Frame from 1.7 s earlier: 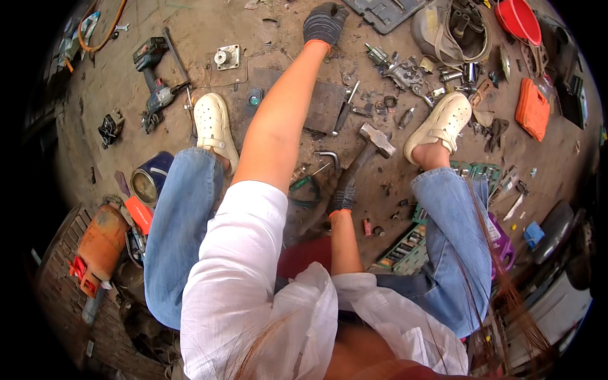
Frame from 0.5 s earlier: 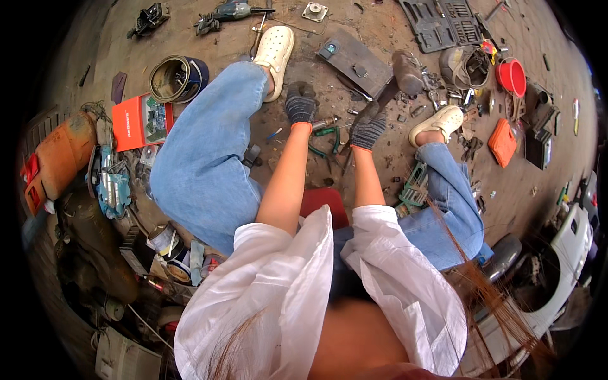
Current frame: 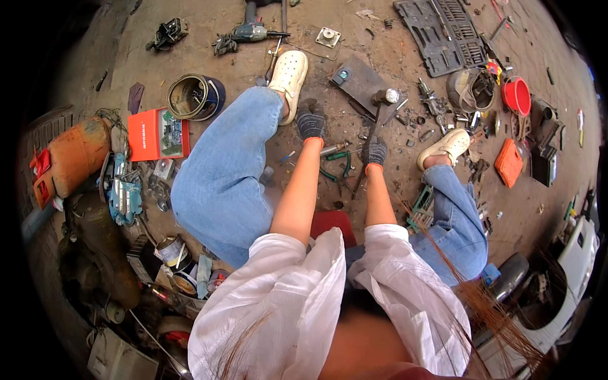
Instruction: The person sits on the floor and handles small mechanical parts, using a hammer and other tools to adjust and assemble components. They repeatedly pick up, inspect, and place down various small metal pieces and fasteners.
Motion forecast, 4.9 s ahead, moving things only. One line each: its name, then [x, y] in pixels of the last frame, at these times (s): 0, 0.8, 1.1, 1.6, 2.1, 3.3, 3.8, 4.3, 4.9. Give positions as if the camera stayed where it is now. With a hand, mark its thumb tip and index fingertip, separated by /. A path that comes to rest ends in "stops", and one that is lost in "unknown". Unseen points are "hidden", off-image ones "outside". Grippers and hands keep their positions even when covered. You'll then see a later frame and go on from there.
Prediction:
sledge hammer: [379, 119] [373, 133] [376, 126] [410, 113] [381, 116] [371, 132] [395, 118] [367, 97] [397, 134]
small green circuit board module: hidden hidden [371, 49] [371, 89] stops
left hand: [320, 104]/[315, 100] [293, 1]/outside [361, 52]/[363, 48] [351, 85]/[346, 79] [309, 102]/[309, 97] [386, 58]/[380, 48] [351, 97]/[343, 88] [310, 106]/[305, 102] [335, 92]/[333, 85]
right hand: [370, 137]/[371, 140] [358, 142]/[355, 148] [358, 140]/[359, 139] [391, 131]/[389, 132] [372, 127]/[372, 132] [356, 148]/[357, 144] [380, 134]/[376, 136] [361, 105]/[361, 113] [383, 149]/[381, 149]

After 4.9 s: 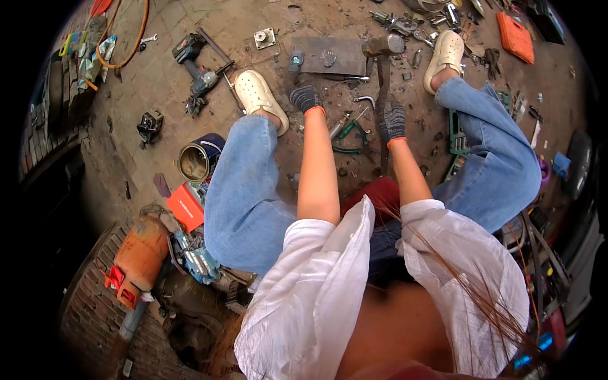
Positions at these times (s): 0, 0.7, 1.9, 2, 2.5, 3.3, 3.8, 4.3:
sledge hammer: [384, 76] [353, 68] [374, 62] [349, 70] [359, 42] [375, 30] [355, 58] [400, 105]
left hand: [304, 77]/[298, 72] [305, 103]/[302, 99] [307, 101]/[299, 98] [301, 101]/[294, 97] [305, 103]/[300, 100] [308, 102]/[305, 99] [305, 96]/[307, 97] [320, 102]/[307, 97]
right hand: [380, 98]/[380, 99] [357, 87]/[355, 93] [368, 78]/[370, 82] [353, 86]/[360, 91] [360, 68]/[365, 70] [367, 64]/[372, 62] [362, 73]/[371, 73] [387, 117]/[391, 126]

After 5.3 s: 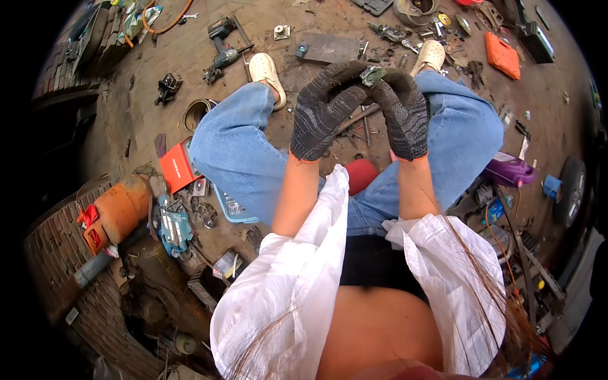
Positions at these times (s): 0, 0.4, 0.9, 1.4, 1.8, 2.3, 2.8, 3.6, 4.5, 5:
small green circuit board module: [372, 75] [384, 107] [382, 122] [378, 103] [379, 110] [376, 142] [371, 154] [331, 111] hidden hidden
tiny metal contact piece: hidden hidden hidden hidden hidden [390, 140] [388, 110] [361, 107] [244, 114] [171, 141]
left hand: [361, 93]/[359, 69] [363, 110]/[368, 96] [369, 124]/[372, 100] [378, 125]/[370, 85] [375, 131]/[367, 97] [371, 161]/[363, 122] [359, 165]/[361, 125] [323, 118]/[320, 91] [300, 103]/[298, 81] [339, 105]/[334, 85]
right hand: [375, 89]/[373, 77] [384, 118]/[384, 100] [394, 118]/[400, 106] [388, 122]/[409, 90] [387, 126]/[405, 97] [396, 141]/[398, 119] [398, 101]/[394, 90] [370, 101]/[363, 86] [241, 112]/[235, 103] [167, 140]/[169, 133]

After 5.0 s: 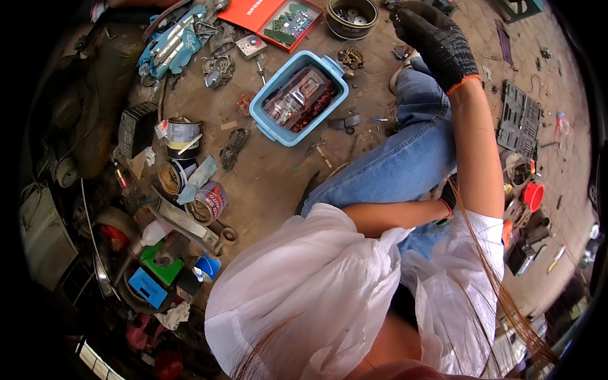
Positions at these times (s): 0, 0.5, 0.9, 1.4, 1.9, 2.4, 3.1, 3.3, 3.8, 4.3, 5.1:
small green circuit board module: hidden hidden hidden hidden [498, 178] [489, 200] [491, 216] [495, 222] [493, 207] [484, 188] [472, 166]
left hand: [483, 210]/[492, 198] [489, 224]/[498, 212] [485, 222]/[493, 208] [486, 186]/[493, 169] [501, 198]/[512, 186] [501, 232]/[513, 219] [506, 248]/[516, 236] [502, 248]/[510, 234] [506, 243]/[513, 232] [495, 241]/[500, 227] [481, 176]/[483, 169]
right hand: [405, 16]/[399, 9] [375, 45]/[372, 44] [373, 37]/[371, 32] [418, 155]/[428, 132] [392, 250]/[405, 235] [496, 248]/[504, 240] [506, 250]/[505, 238] [506, 256]/[508, 245] [490, 236]/[492, 222] [497, 242]/[503, 229] [477, 181]/[477, 178]

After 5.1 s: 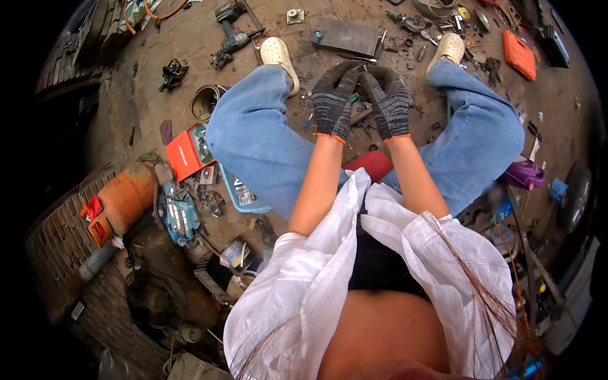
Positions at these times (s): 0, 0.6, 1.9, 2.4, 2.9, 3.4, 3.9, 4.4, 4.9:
sledge hammer: [361, 116] [377, 120] [367, 54] [382, 24] [379, 64] [381, 62] [379, 71] [377, 62] [393, 18]
small green circuit board module: [362, 68] hidden [345, 36] stops
left hand: [353, 73]/[352, 65] [342, 41]/[335, 40] [380, 105]/[378, 103] [382, 87]/[381, 82] [387, 116]/[385, 119] [362, 77]/[360, 72] [329, 12]/[327, 8] [348, 61]/[344, 55] [376, 82]/[373, 74]
right hand: [364, 77]/[365, 73] [370, 110]/[385, 122] [360, 58]/[364, 60] [367, 35]/[367, 47] [373, 78]/[373, 79] [375, 77]/[378, 81] [372, 76]/[371, 88] [373, 70]/[369, 80] [375, 34]/[368, 41]

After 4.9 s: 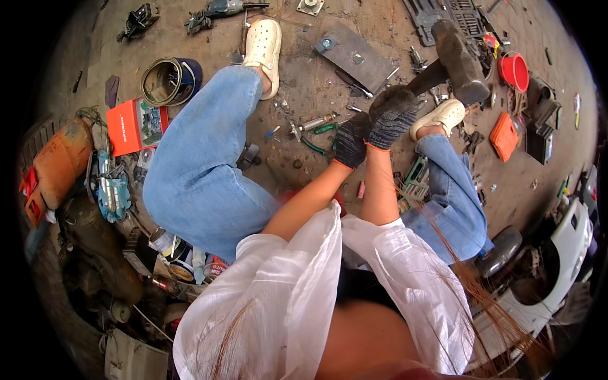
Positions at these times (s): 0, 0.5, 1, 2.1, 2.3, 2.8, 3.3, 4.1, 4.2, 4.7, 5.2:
sledge hammer: [427, 78] [360, 84] [367, 98] [411, 82] [389, 84] [379, 75] [368, 77] [359, 111] [358, 111] [372, 111] [437, 83]
left hand: [369, 129]/[369, 117] [337, 132]/[335, 137] [353, 23]/[349, 15] [325, 60]/[316, 60] [296, 69]/[296, 74] [293, 71]/[298, 78] [292, 65]/[296, 70] [380, 16]/[378, 13] [379, 13]/[378, 9] [364, 65]/[355, 58] [312, 80]/[306, 77]
right hand: [402, 90]/[388, 90] [348, 98]/[345, 108] [346, 121]/[353, 114] [384, 108]/[385, 105] [370, 98]/[367, 103] [364, 108]/[370, 93] [361, 92]/[360, 103] [335, 140]/[351, 125] [333, 140]/[350, 122] [360, 129]/[349, 135] [399, 106]/[394, 106]

